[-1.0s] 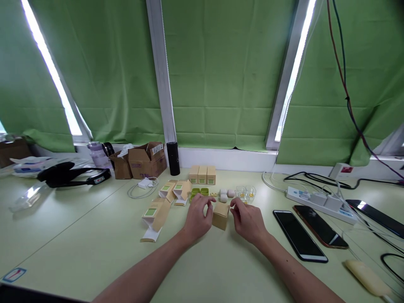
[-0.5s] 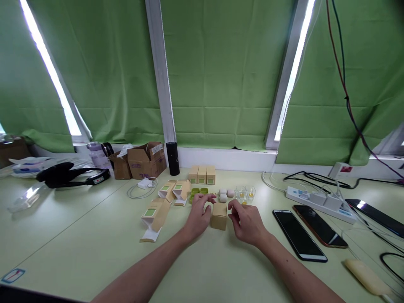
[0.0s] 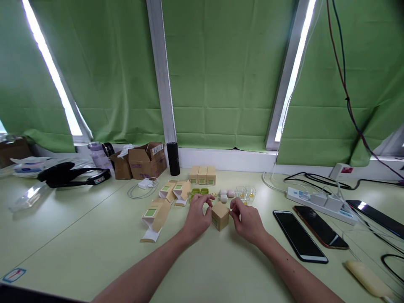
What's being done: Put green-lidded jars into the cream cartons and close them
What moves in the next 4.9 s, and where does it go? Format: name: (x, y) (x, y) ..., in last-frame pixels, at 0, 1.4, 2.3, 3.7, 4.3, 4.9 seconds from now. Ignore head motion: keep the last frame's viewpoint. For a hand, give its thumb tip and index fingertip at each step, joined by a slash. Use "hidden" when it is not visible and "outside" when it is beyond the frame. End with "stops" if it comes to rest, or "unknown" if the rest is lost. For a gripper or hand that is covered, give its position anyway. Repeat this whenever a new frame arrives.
closed cream carton: (220, 215) (220, 211) (221, 179) hidden (219, 173) (219, 173)
left hand: (207, 208)/(214, 201) (205, 204)/(209, 203) (206, 205)/(211, 205) (209, 207)/(214, 207) (215, 214)/(218, 217) (200, 199)/(203, 195)
right hand: (233, 213)/(232, 210) (227, 217)/(223, 202) (223, 179)/(224, 174) unknown

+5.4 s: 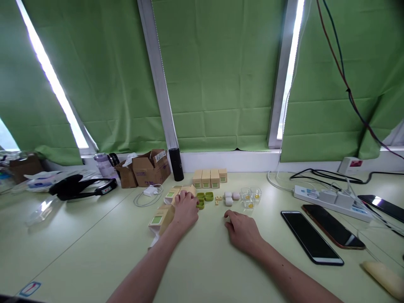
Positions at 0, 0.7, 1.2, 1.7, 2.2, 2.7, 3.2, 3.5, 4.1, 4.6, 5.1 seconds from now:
green square plastic cap: (201, 204) (226, 208) (228, 209) (224, 207) (225, 208) (217, 203) (212, 197) (211, 196) (219, 203) (223, 207) (226, 211)
small metal plug prongs: (217, 203) (217, 203) (217, 203) (217, 203) (217, 203) hidden hidden hidden (230, 206) (233, 205) (233, 210)
left hand: (196, 209)/(199, 207) (215, 214)/(226, 212) (217, 211)/(225, 204) (220, 210)/(219, 204) (216, 211)/(220, 200) (216, 210)/(219, 196) (213, 204)/(209, 190) (213, 204)/(209, 189) (220, 212)/(217, 195) (223, 216)/(222, 199) (226, 218)/(227, 203)
right hand: (230, 224)/(226, 219) (230, 216)/(228, 200) (233, 217)/(230, 201) (229, 218)/(228, 200) (228, 215)/(226, 202) (229, 210)/(226, 203) (219, 203)/(217, 204) (224, 210)/(219, 212) (235, 208)/(231, 209) (237, 207)/(236, 206) (236, 211)/(231, 207)

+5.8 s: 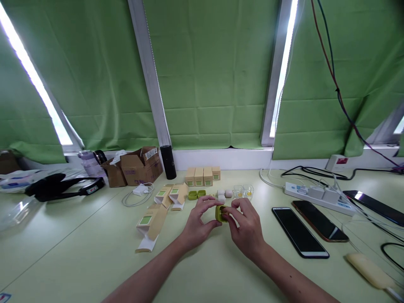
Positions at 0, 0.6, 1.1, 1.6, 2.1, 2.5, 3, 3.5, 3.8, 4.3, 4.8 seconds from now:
small metal plug prongs: (223, 213) hidden hidden (218, 209) (216, 208) (216, 212) (214, 213) (215, 213) (215, 212) (215, 210) (221, 209)
left hand: (220, 223)/(223, 205) (220, 223)/(224, 207) (220, 222)/(223, 207) (217, 216)/(218, 201) (211, 208)/(214, 207) (214, 211)/(215, 215) (214, 212)/(214, 216) (213, 211)/(213, 215) (213, 211)/(213, 215) (209, 206)/(210, 209) (215, 217)/(217, 199)
right hand: (230, 212)/(223, 212) (228, 213)/(223, 217) (227, 213)/(222, 217) (227, 220)/(220, 201) (227, 216)/(222, 200) (225, 218)/(221, 205) (225, 219)/(221, 206) (225, 219)/(221, 205) (225, 219)/(221, 205) (226, 218)/(223, 204) (228, 216)/(222, 203)

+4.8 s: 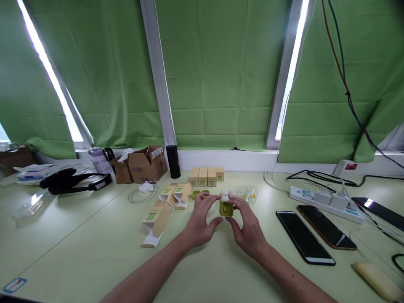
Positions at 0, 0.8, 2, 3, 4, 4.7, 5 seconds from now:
green square plastic cap: (226, 209) (222, 211) (224, 209) (217, 205) (208, 196) (210, 198) (211, 200)
small metal plug prongs: (225, 209) hidden (224, 209) (213, 204) hidden hidden hidden
left hand: (219, 217)/(221, 199) (219, 216)/(223, 202) (219, 215)/(221, 199) (216, 211)/(217, 198) (212, 203)/(207, 192) (215, 206)/(209, 192) (216, 208)/(210, 192)
right hand: (232, 216)/(227, 203) (231, 217)/(219, 208) (230, 215)/(223, 207) (235, 202)/(233, 204) (228, 203)/(222, 200) (234, 198)/(229, 200) (233, 201)/(231, 196)

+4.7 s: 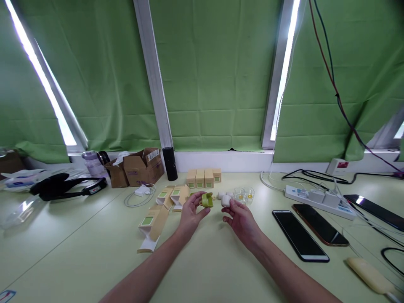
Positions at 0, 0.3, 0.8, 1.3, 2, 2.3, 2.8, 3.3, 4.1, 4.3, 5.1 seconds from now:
green square plastic cap: (207, 200) (208, 201) (210, 202) (210, 203) (214, 209) (215, 209) (216, 211) (217, 210) (215, 205) (213, 202) (215, 206)
small white cube insert: (225, 200) (227, 201) (228, 204) (227, 203) (221, 208) (222, 209) (222, 210) (223, 209) (221, 206) (218, 206) (220, 211)
left hand: (212, 208)/(206, 194) (213, 209)/(207, 194) (214, 211)/(209, 195) (214, 211)/(209, 196) (215, 217)/(216, 201) (216, 218)/(217, 202) (217, 220)/(219, 204) (219, 219)/(218, 204) (220, 212)/(218, 201) (214, 205)/(219, 207) (220, 213)/(221, 199)
right hand: (230, 199)/(226, 201) (230, 202)/(228, 198) (226, 207)/(226, 197) (227, 204)/(225, 196) (219, 208)/(218, 207) (219, 209)/(218, 208) (220, 207)/(218, 210) (221, 205)/(218, 210) (222, 204)/(222, 217) (221, 212)/(222, 208) (224, 214)/(217, 203)

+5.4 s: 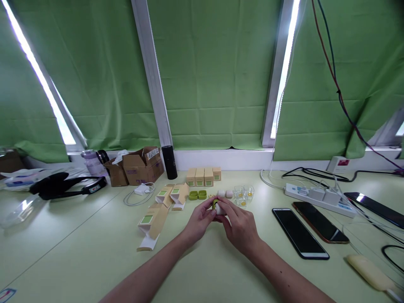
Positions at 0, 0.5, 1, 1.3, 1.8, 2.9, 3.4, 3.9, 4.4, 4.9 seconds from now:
small metal plug prongs: hidden hidden hidden hidden hidden (218, 212) (216, 214) (215, 213) (215, 208) (205, 198)
left hand: (219, 211)/(221, 196) (217, 208)/(220, 198) (217, 208)/(219, 196) (221, 211)/(220, 197) (218, 207)/(221, 197) (211, 215)/(223, 203) (213, 216)/(223, 203) (212, 216)/(221, 204) (214, 215)/(218, 202) (214, 204)/(213, 200)
right hand: (222, 213)/(216, 201) (222, 214)/(215, 201) (222, 213)/(215, 199) (222, 213)/(214, 200) (221, 214)/(219, 196) (224, 201)/(222, 201) (223, 203)/(220, 205) (223, 204)/(219, 207) (224, 203)/(220, 210) (237, 199)/(235, 197)

